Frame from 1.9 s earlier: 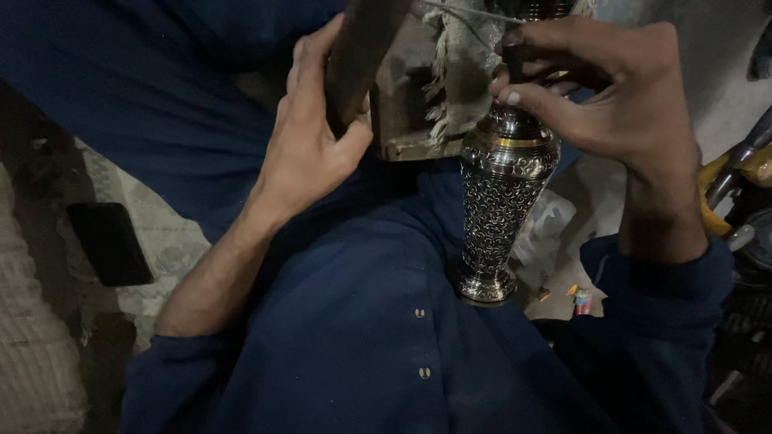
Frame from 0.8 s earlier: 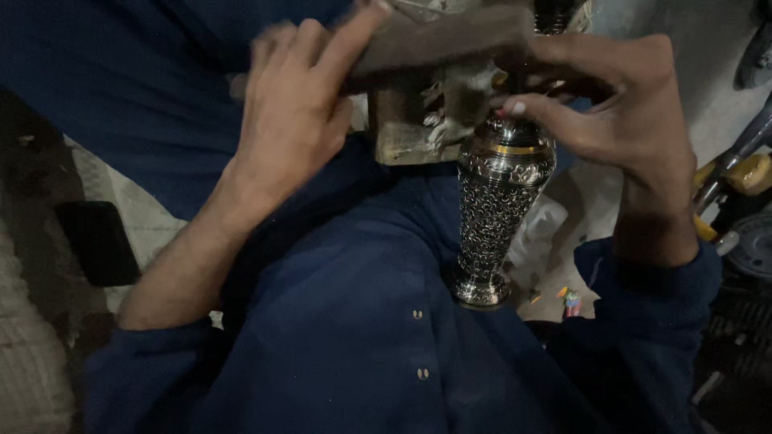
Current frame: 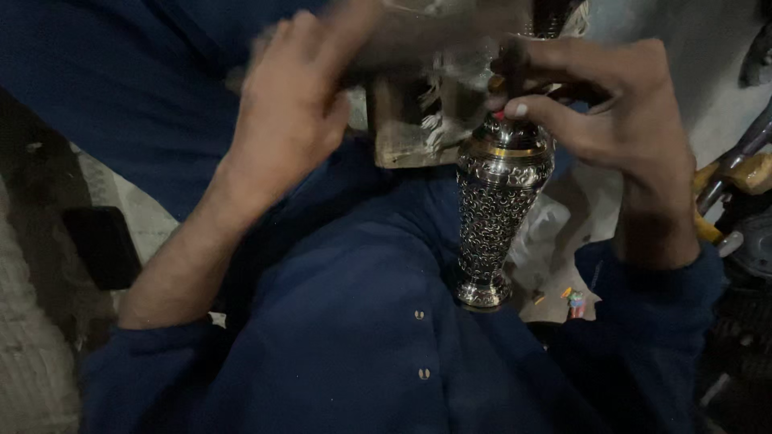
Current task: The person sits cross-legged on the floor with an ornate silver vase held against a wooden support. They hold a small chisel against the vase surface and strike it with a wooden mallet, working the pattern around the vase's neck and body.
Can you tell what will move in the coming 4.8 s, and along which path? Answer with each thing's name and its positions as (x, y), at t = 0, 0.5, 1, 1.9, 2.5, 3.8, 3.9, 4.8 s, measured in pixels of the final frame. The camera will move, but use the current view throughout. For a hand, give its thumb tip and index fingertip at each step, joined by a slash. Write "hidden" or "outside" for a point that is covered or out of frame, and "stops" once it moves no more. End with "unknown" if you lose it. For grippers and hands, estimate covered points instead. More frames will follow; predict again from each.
dark wooden mallet: (404, 42) (301, 38) (335, 49) (353, 20) (351, 14) outside (332, 38) outside
small metal chisel: (511, 72) (480, 68) (507, 66) (475, 57) (476, 65) (450, 61) (461, 58) (452, 65)
left hand: (327, 84)/(371, 3) (325, 93)/(301, 1) (317, 111)/(308, 34) (282, 65)/outside (277, 47)/outside (276, 65)/outside (266, 76)/outside (281, 63)/outside
right hand: (511, 108)/(510, 58) (493, 107)/(497, 59) (505, 96)/(507, 54) (480, 93)/(482, 47) (489, 91)/(483, 43) (470, 100)/(467, 41) (475, 98)/(467, 35) (464, 96)/(470, 47)

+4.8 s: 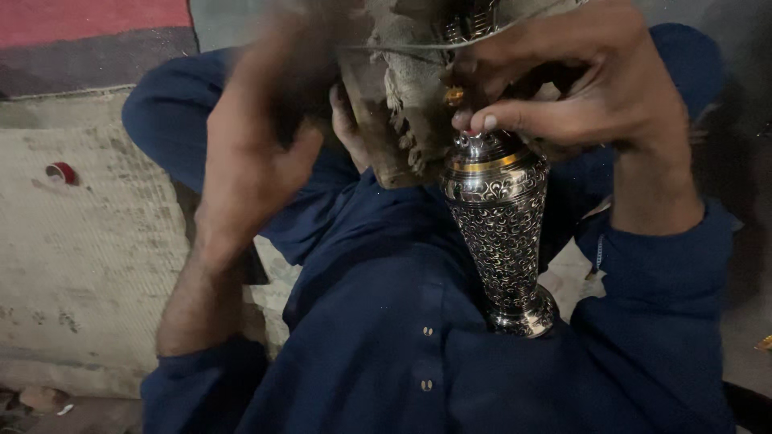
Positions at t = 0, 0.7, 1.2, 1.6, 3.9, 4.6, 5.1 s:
dark wooden mallet: (296, 66) (353, 72) (289, 47) (348, 29) hidden (376, 100) (382, 73)
small metal chisel: (470, 87) (477, 103) (482, 105) (494, 107) (513, 81) (500, 74) (499, 71)
ornate silver vase: (495, 184) (495, 184) (495, 184) (495, 184) (510, 181) stops
left hand: (316, 121)/(287, 47) (307, 107)/(321, 20) (310, 114)/(312, 39) (312, 102)/(315, 8) (410, 38)/outside (373, 163)/(356, 92) (370, 137)/(337, 65)
right hand: (492, 114)/(485, 65) (493, 124)/(476, 76) (509, 128)/(490, 90) (509, 127)/(491, 98) (524, 113)/(505, 59) (519, 107)/(503, 53) (523, 110)/(515, 52)

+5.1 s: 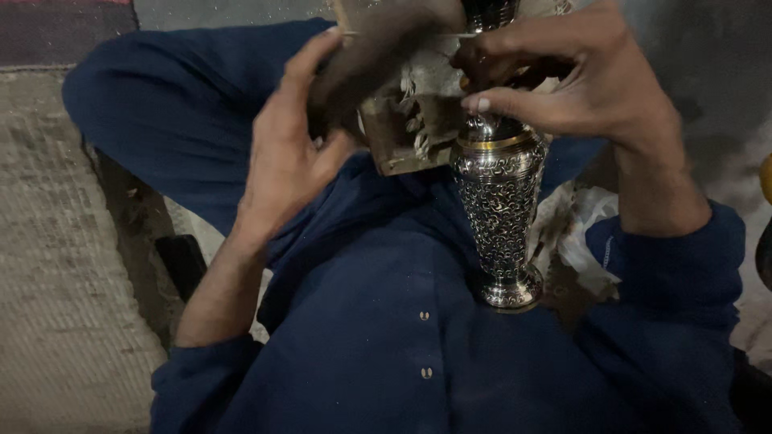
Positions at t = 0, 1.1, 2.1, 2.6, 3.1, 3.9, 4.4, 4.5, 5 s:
dark wooden mallet: (368, 63) (332, 36) (362, 37) (316, 67) (329, 74) (351, 60) (339, 22) (368, 45) (367, 33)
small metal chisel: (474, 70) (470, 66) (471, 61) (462, 74) (488, 74) (460, 84) (464, 73) (468, 86) (478, 89)
left hand: (349, 127)/(328, 49) (317, 102)/(326, 8) (316, 99)/(317, 15) (325, 117)/(306, 41) (317, 138)/(309, 64) (293, 107)/(298, 11) (286, 85)/outside (278, 80)/outside (284, 71)/outside
right hand: (493, 106)/(490, 53) (493, 98)/(477, 48) (491, 90)/(477, 38) (484, 103)/(471, 56) (497, 97)/(490, 47) (479, 101)/(473, 52) (480, 103)/(472, 60) (484, 102)/(476, 58) (491, 102)/(484, 76)

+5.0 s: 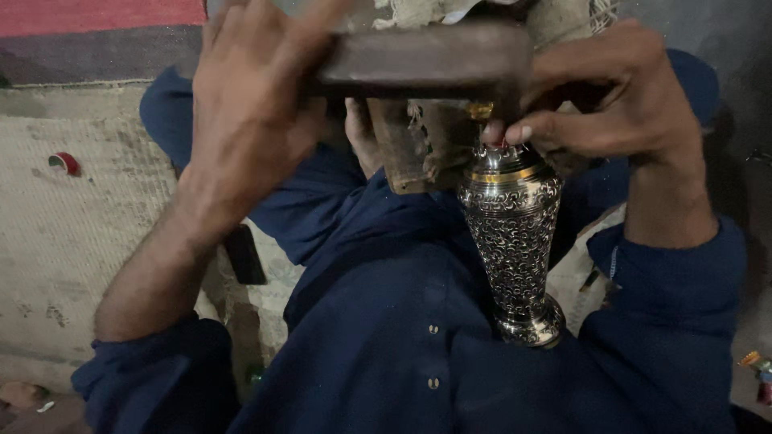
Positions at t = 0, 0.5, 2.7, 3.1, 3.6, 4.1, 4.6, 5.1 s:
dark wooden mallet: (392, 64) (348, 31) hidden (370, 161) (335, 85) (402, 86) (355, 76) (406, 91)
small metal chisel: (509, 116) (511, 110) (524, 94) (510, 105) (496, 101) (499, 109) (493, 115) (504, 122)
right hand: (523, 130)/(516, 103) (529, 129)/(519, 109) (529, 123)/(516, 77) (521, 139)/(508, 82) (511, 133)/(506, 82) (506, 136)/(501, 91) (517, 136)/(505, 92) (523, 140)/(510, 102)

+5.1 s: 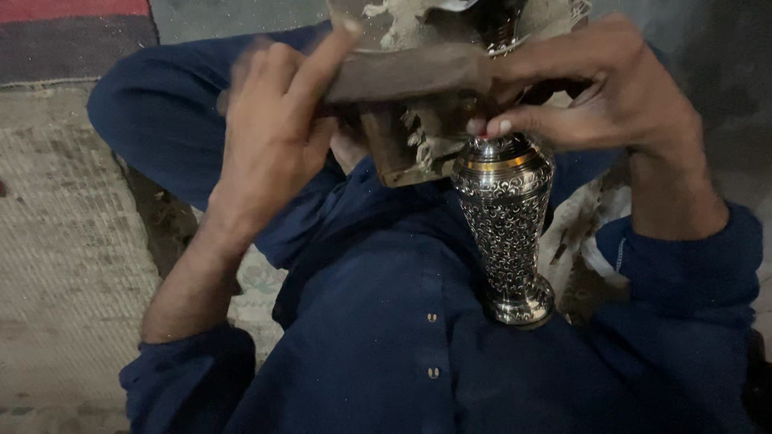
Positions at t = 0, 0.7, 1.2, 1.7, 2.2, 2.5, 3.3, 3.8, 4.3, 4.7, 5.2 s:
dark wooden mallet: (386, 80) (381, 64) (368, 90) (324, 79) (367, 78) (320, 51) (364, 60) (337, 16) (349, 65) (312, 115) hidden
small metal chisel: (487, 106) (492, 90) (471, 98) (490, 93) (471, 103) (473, 99) (491, 107) (494, 103) (477, 107) (571, 71) (619, 62)
left hand: (316, 108)/(340, 31) (322, 109)/(331, 27) (318, 121)/(323, 71) (301, 140)/(295, 63) (309, 121)/(298, 38) (307, 118)/(313, 26) (290, 90)/outside (287, 78)/outside (299, 101)/(331, 21) (295, 169)/(299, 97) outside
right hand: (507, 123)/(493, 86) (504, 118)/(483, 76) (504, 120)/(485, 79) (501, 118)/(487, 83) (485, 121)/(480, 76) (491, 121)/(479, 79) (499, 126)/(483, 94) (506, 115)/(490, 90) (493, 118)/(481, 84) (580, 69)/(600, 11) (625, 56)/(658, 9)

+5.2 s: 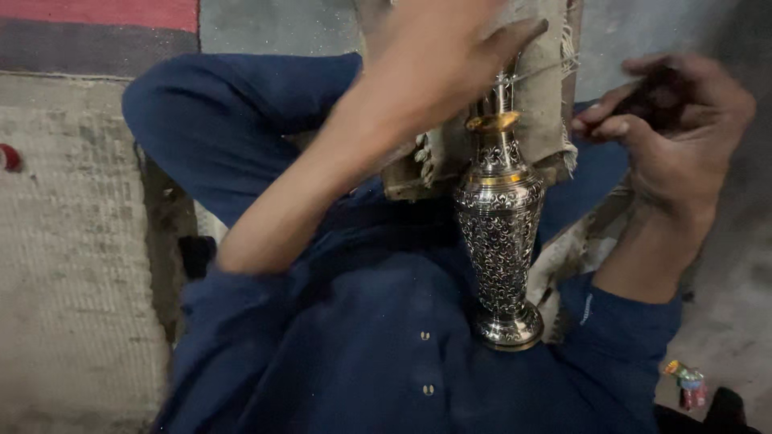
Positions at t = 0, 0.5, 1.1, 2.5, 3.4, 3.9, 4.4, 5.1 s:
dark wooden mallet: hidden hidden (359, 176) (400, 106) (402, 108) (399, 94) (392, 121) (328, 104)
small metal chisel: (603, 115) (563, 138) (484, 122) (497, 114) (496, 126) (496, 114) (483, 120) (495, 120)
left hand: (532, 31)/(504, 8) (565, 32)/(554, 35) (340, 217)/(340, 183) (363, 144)/(355, 82) (349, 127)/(377, 71) (356, 140)/(367, 73) (353, 157)/(356, 99) (344, 136)/(310, 72)
right hand: (608, 110)/(635, 75) (563, 139)/(564, 107) (498, 151)/(482, 98) (506, 145)/(503, 102) (510, 150)/(497, 108) (502, 143)/(488, 99) (505, 144)/(494, 103) (507, 145)/(506, 97)

